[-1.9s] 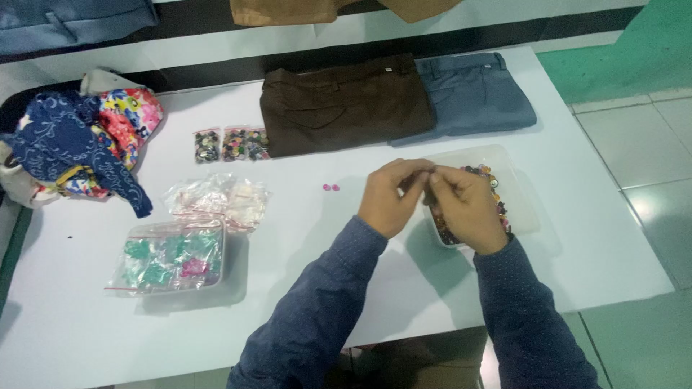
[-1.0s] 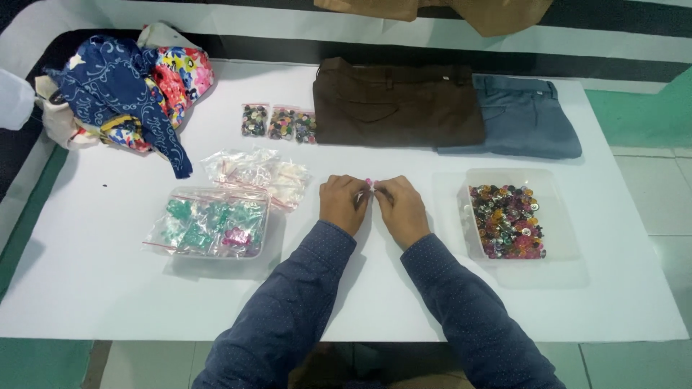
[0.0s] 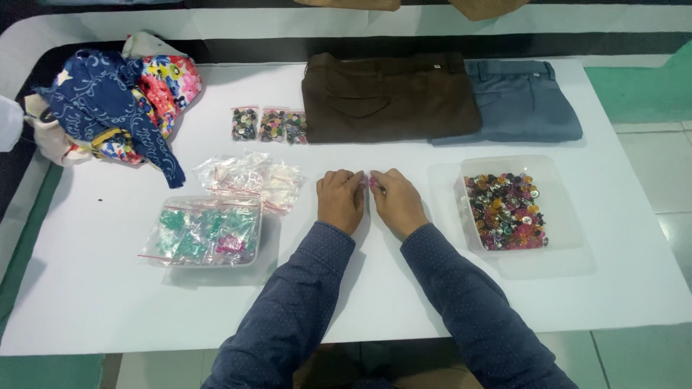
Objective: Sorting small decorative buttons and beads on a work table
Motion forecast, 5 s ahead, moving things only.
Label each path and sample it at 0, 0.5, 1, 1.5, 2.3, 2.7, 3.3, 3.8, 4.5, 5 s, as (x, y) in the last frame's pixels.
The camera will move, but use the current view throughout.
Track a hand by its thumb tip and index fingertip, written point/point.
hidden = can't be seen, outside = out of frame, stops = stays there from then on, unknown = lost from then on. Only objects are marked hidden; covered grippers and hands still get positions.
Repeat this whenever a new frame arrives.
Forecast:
left hand: (359, 187)/(362, 176) (367, 190)/(365, 172) (474, 211)/(484, 199) (496, 214)/(497, 208) (511, 200)/(510, 197) (508, 207)/(508, 201) (543, 191)/(543, 189) (494, 198)/(494, 196) (536, 182)/(543, 177) (478, 177)/(484, 171)
right hand: (375, 186)/(373, 175) (381, 192)/(378, 175) (514, 208)/(503, 202) (544, 225)/(515, 211) (577, 221)/(556, 210) (570, 225)/(555, 211) (553, 200)/(541, 183) (521, 222)/(516, 201) (549, 190)/(539, 175) (489, 181)/(481, 167)

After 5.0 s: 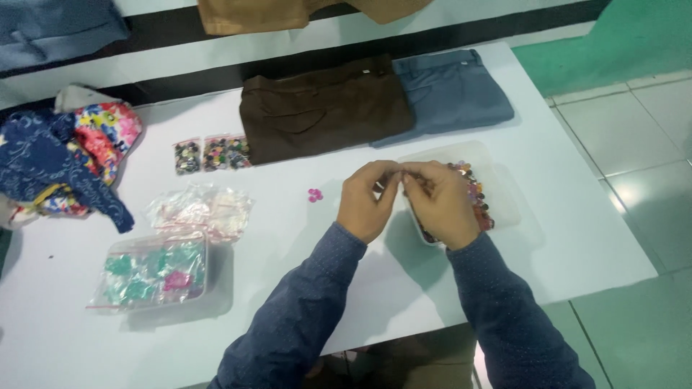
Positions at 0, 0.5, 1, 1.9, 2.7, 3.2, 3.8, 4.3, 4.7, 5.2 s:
left hand: (397, 176)/(401, 168) (305, 215)/(305, 210) (304, 210)/(305, 208) (301, 212)/(302, 207) (364, 214)/(374, 204) (426, 198)/(432, 195) (450, 222)/(444, 219) (447, 191)/(444, 191) (450, 191)/(449, 190) (441, 185)/(444, 182)
right hand: (407, 178)/(398, 166) (318, 211)/(314, 205) (316, 211)/(312, 205) (322, 205)/(320, 200) (391, 209)/(381, 199) (448, 209)/(451, 196) (491, 198)/(479, 186) (476, 199)/(472, 195) (499, 185)/(488, 175) (466, 180)/(467, 186)

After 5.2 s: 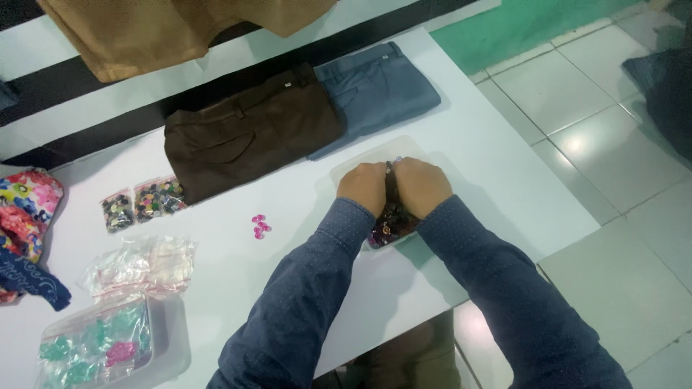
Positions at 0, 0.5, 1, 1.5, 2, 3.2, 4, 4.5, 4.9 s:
left hand: (375, 183)/(379, 180) (368, 182)/(370, 176) (374, 193)/(372, 198) (356, 190)/(361, 184) (355, 172)/(364, 169) (251, 251)/(254, 247) (132, 277)/(121, 271) (108, 287)/(107, 277) (89, 280)/(98, 272)
right hand: (399, 173)/(402, 178) (400, 184)/(390, 171) (407, 170)/(397, 172) (386, 185)/(383, 181) (383, 173)/(374, 169) (263, 245)/(264, 240) (166, 271)/(160, 260) (131, 283)/(120, 270) (115, 276)/(113, 262)

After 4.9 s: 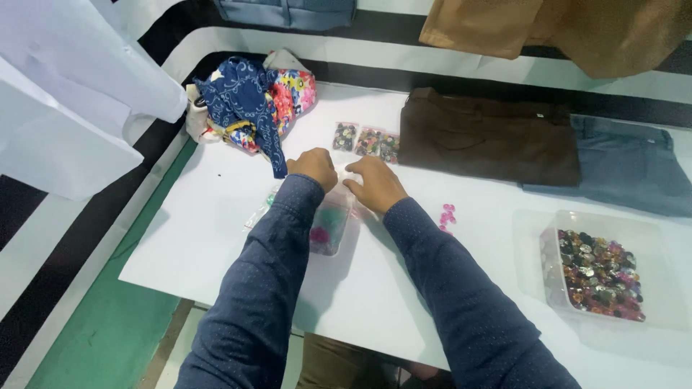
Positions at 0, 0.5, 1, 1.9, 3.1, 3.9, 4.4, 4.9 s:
small clear zip bag: (337, 173) (443, 165) (482, 198) (481, 206) (455, 210) (425, 198) (432, 202) (423, 193)
left hand: (327, 172)/(330, 170) (438, 169)/(434, 158) (481, 198)/(483, 181) (468, 208)/(483, 187) (469, 227)/(462, 187) (439, 205)/(429, 178) (447, 210)/(438, 183) (442, 201)/(428, 179)
right hand: (347, 181)/(347, 170) (445, 185)/(440, 184) (484, 211)/(481, 194) (496, 202)/(489, 200) (466, 199)/(466, 210) (458, 216)/(445, 209) (466, 191)/(463, 183) (474, 209)/(462, 196)

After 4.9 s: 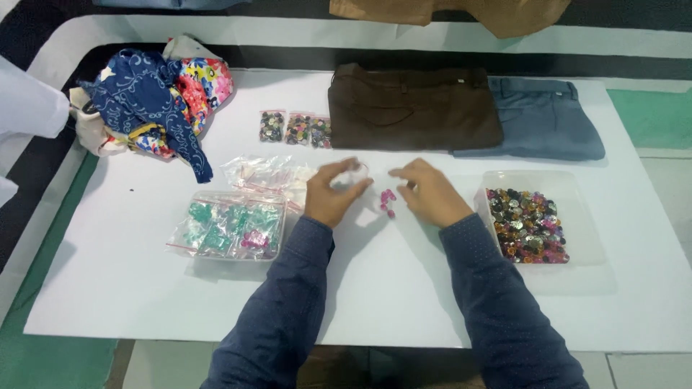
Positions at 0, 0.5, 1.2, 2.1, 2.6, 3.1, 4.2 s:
small clear zip bag: (351, 177) (353, 180) (351, 174) (367, 186) (361, 180) (364, 182) (392, 205)
left hand: (371, 183)/(355, 162) (371, 186)/(356, 161) (368, 177)/(351, 154) (381, 192)/(368, 167) (374, 181)/(362, 158) (379, 185)/(363, 161) (393, 197)/(384, 193)
right hand: (402, 186)/(391, 174) (394, 196)/(386, 190) (403, 179)/(398, 169) (400, 195)/(400, 189) (398, 179)/(401, 171) (383, 204)/(383, 206) (393, 196)/(391, 190)

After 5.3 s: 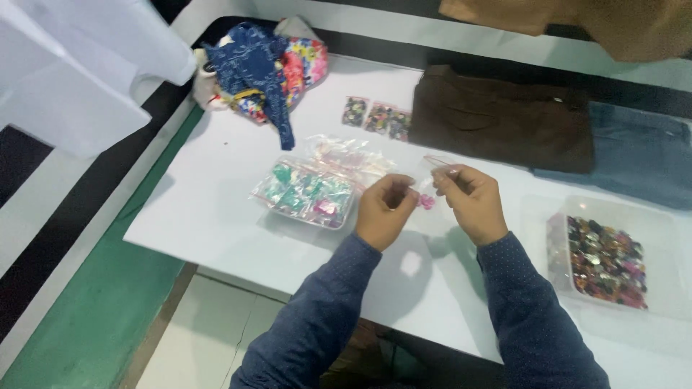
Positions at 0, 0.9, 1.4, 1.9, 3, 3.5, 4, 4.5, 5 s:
small clear zip bag: (429, 184) (308, 202) (284, 199) stops
left hand: (415, 196)/(413, 183) (284, 196)/(274, 190) (434, 197)/(424, 187) (576, 246)/(587, 233) (581, 237)/(593, 231) (584, 237)/(594, 233) (605, 231)/(613, 231) (627, 240)/(644, 230) (581, 239)/(577, 241)
right hand: (435, 175)/(434, 175) (309, 183)/(313, 171) (436, 197)/(439, 186) (631, 253)/(627, 243) (639, 282)/(627, 267) (655, 264)/(640, 248) (635, 254)/(618, 241) (641, 235)/(639, 224) (615, 253)/(607, 248)

